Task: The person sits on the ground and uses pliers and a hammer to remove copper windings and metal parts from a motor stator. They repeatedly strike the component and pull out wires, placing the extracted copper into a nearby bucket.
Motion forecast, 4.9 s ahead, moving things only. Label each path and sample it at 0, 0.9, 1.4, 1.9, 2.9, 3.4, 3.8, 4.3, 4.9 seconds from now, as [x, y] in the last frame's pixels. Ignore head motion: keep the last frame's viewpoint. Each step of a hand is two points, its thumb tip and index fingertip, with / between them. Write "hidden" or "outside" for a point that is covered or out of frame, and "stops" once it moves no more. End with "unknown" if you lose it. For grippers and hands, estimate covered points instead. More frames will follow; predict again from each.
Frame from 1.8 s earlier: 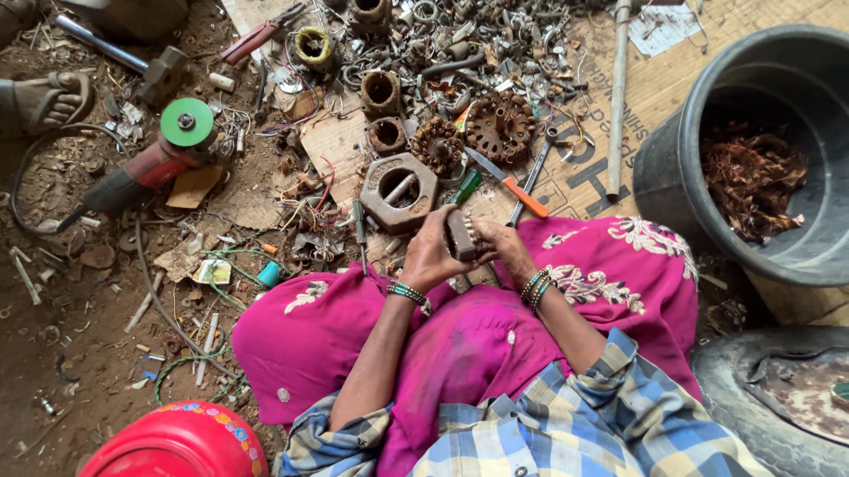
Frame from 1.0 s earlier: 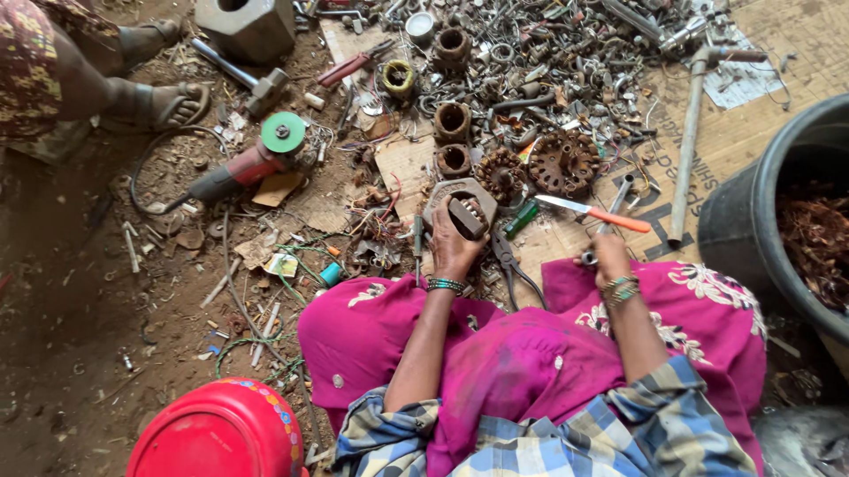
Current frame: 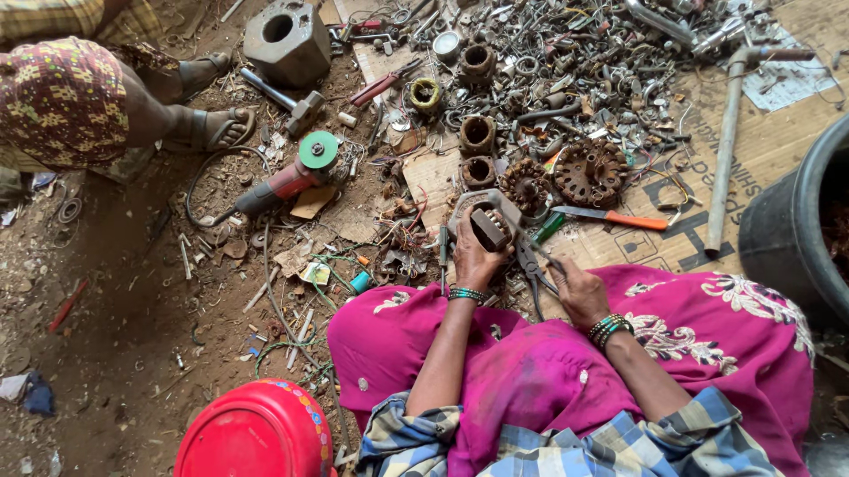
steel ring wrench: [535, 246] [519, 240] [518, 239] [520, 241] hidden hidden [558, 209] [568, 218] [578, 226]
left hand: [513, 251]/[470, 205] [515, 250]/[473, 207] [514, 249]/[473, 205] [511, 245]/[473, 207] [516, 247]/[477, 210] [512, 243]/[476, 211] [510, 247]/[480, 208] [512, 246]/[480, 210] [507, 234]/[468, 216]
right hand: [553, 268]/[555, 264] [546, 273]/[550, 268] [544, 273]/[548, 267] [547, 276]/[551, 273] [616, 233]/[611, 223] [587, 248]/[588, 236] [553, 247]/[558, 238] [561, 255]/[564, 267] [606, 262]/[610, 256]

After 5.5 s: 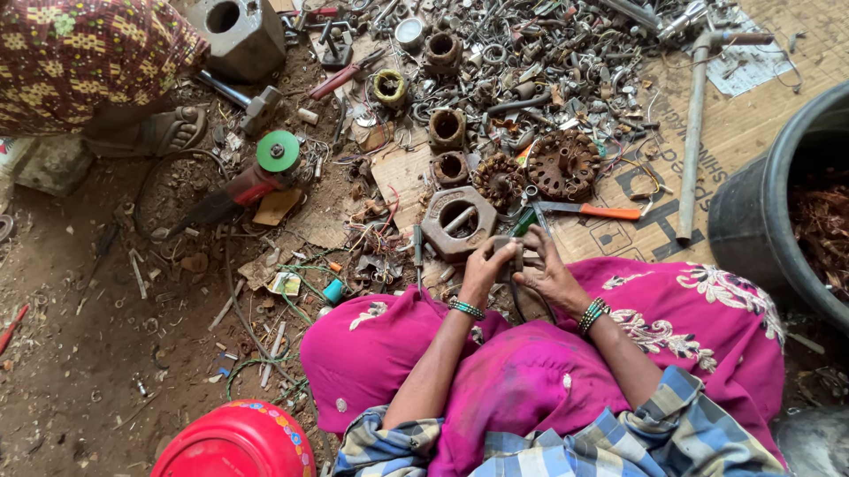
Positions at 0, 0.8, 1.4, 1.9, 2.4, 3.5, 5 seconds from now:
small square motor stator: [517, 254] [523, 265] [524, 263] [525, 268] [514, 249] [468, 219] [472, 220]
dark metal pliers: [521, 294] [521, 294] [521, 294] [521, 294] [521, 294] [491, 257] hidden
left hand: [510, 248]/[511, 240] [526, 251]/[516, 244] [527, 250]/[508, 238] [538, 309]/[522, 222] [529, 270]/[504, 224] [489, 242]/[454, 199] [487, 249]/[456, 204]
right hand: [517, 277]/[533, 226] [512, 289]/[519, 250] [517, 286]/[522, 250] [540, 253]/[531, 247] [563, 233]/[539, 249] [523, 285]/[521, 285] [509, 243]/[511, 260]

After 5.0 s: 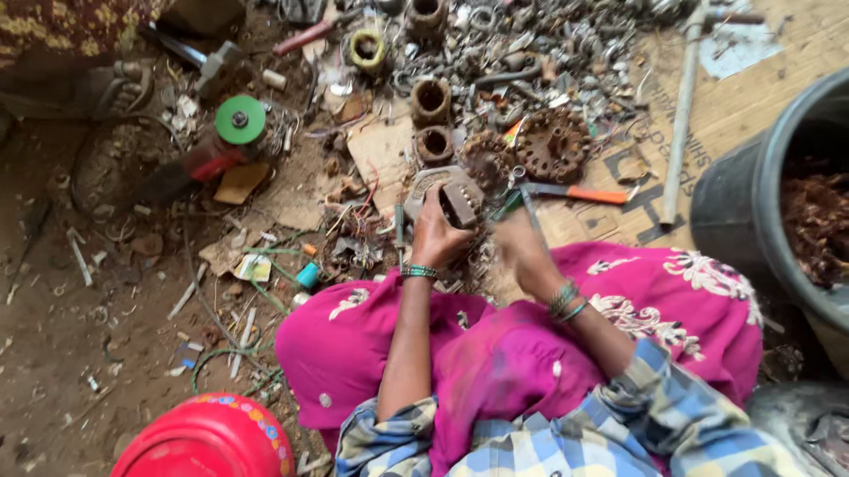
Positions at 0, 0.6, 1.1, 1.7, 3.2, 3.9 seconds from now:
dark metal pliers: hidden [491, 191] [607, 173] [510, 250] [505, 272] [508, 269]
dark green-handled screwdriver: [399, 231] [399, 231] [399, 231] [399, 231] [400, 226] [363, 216]
left hand: [473, 233]/[442, 186] [469, 222]/[436, 181] [475, 217]/[434, 173] [463, 221]/[425, 175] [398, 238]/[394, 235] [384, 217]/[364, 213]
right hand: [500, 229]/[500, 245] [503, 234]/[499, 256] [591, 235]/[554, 209] [510, 271]/[537, 278] [517, 288]/[534, 278] [517, 280]/[524, 289]

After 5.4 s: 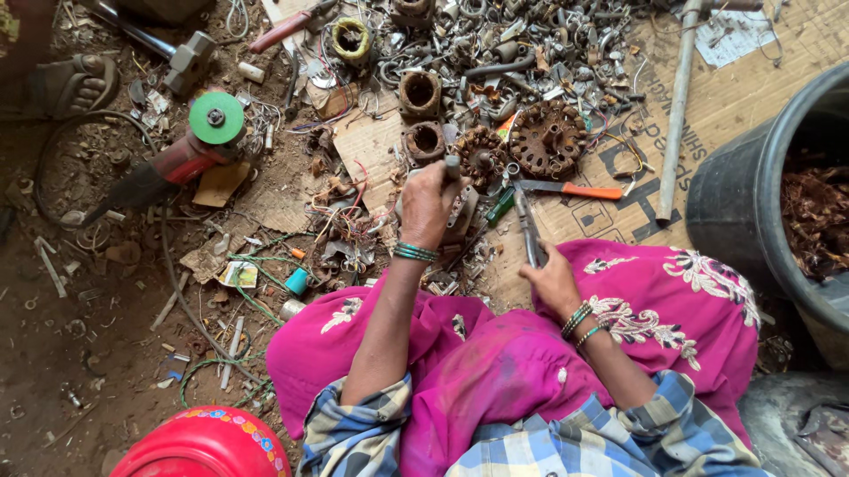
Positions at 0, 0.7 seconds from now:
dark metal pliers: [529, 233] [504, 170]
right hand: [521, 269]/[536, 241] [524, 237]/[536, 171]

